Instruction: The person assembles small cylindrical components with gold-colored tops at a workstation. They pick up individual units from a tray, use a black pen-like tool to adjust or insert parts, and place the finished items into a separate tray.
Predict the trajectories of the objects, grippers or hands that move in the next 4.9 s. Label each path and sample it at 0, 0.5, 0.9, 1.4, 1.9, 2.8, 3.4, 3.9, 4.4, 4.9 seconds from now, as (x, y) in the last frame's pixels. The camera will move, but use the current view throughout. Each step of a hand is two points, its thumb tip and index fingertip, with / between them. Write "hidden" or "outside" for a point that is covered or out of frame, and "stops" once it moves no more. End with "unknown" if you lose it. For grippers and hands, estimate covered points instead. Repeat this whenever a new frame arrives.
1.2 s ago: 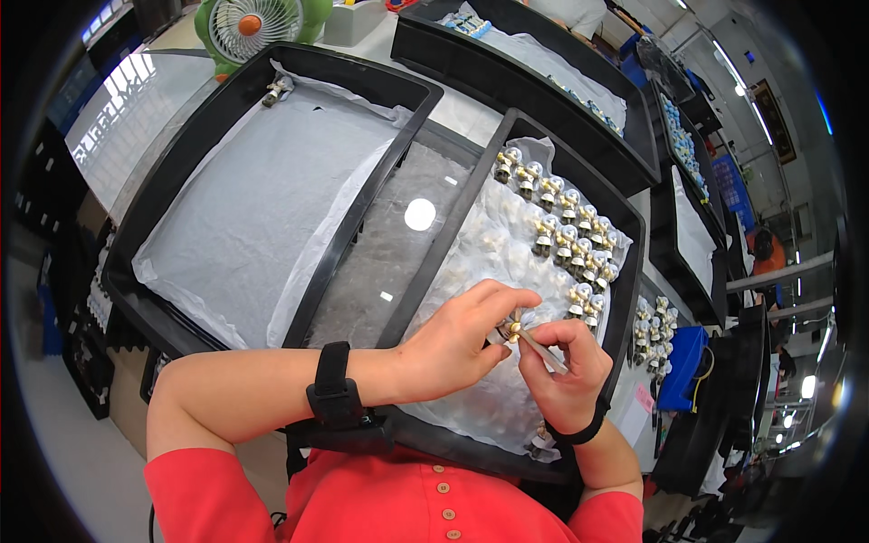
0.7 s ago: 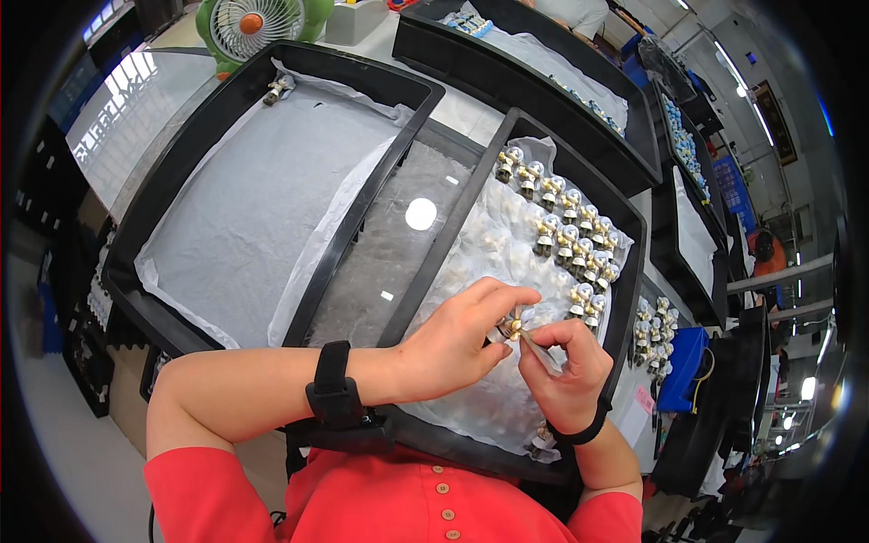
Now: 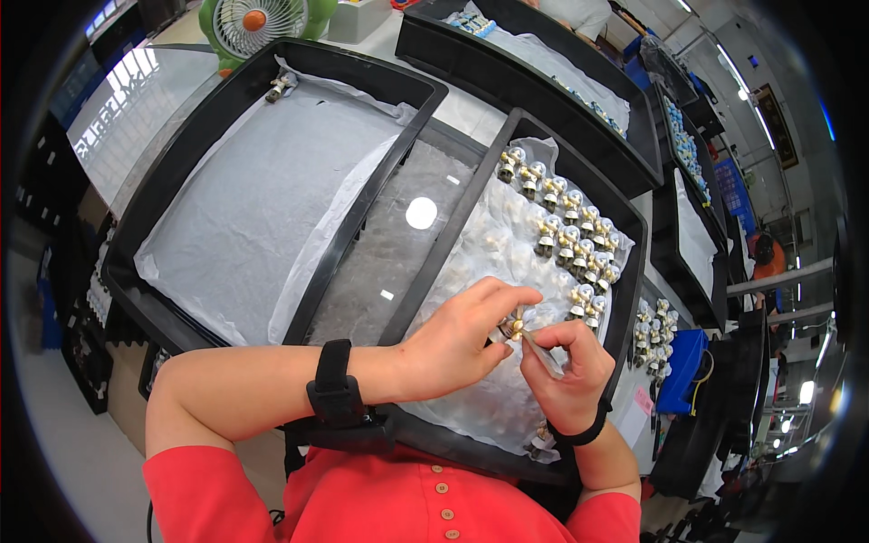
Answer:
white and gold figurine: (513, 326) (514, 327) (514, 327) (512, 325) (509, 318) (484, 302) (489, 305) (495, 288) stops
silver metal tweezers: (543, 353) (541, 354) (541, 354) (552, 356) (553, 345) (625, 318) hidden hidden hidden hidden
black pen-like tool: hidden hidden hidden hidden hidden hidden hidden (667, 326) (550, 314) (517, 317)
left hand: (504, 345)/(540, 297) (499, 349)/(537, 302) (503, 346)/(542, 300) (508, 343)/(541, 290) (515, 346)/(524, 297) (488, 333)/(498, 284) (493, 336)/(508, 287) (502, 316)/(510, 267) stops
right hand: (525, 344)/(542, 338) (526, 345)/(541, 339) (525, 346)/(540, 340) (530, 346)/(550, 341) (530, 337)/(550, 334) (628, 324)/(623, 328) (631, 339)/(635, 327) (669, 313)/(655, 308) (546, 301)/(539, 271) (522, 331)/(515, 285)

